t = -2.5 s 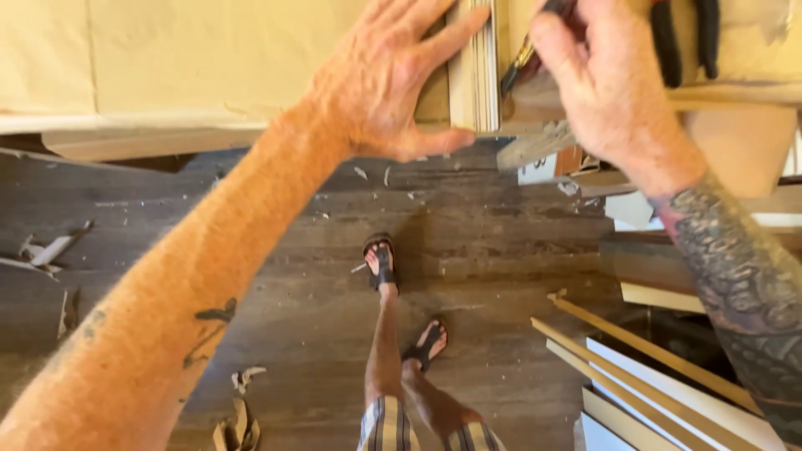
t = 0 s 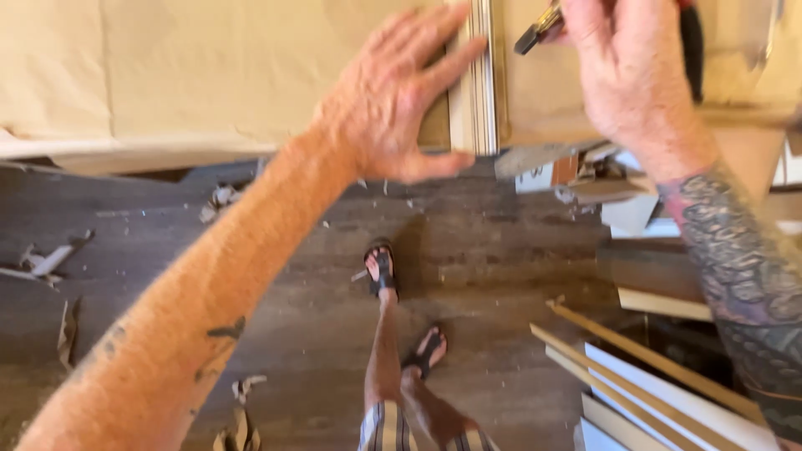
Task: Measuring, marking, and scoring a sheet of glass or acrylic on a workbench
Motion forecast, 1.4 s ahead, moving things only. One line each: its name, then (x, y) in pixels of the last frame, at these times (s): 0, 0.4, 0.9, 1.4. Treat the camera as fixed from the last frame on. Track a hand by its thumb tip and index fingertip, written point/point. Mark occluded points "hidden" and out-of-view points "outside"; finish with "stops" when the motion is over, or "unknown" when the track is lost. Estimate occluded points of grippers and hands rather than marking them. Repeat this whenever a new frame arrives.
left hand: (475, 157)/(482, 34) (480, 156)/(484, 29) (482, 154)/(482, 18) (477, 154)/(485, 18)

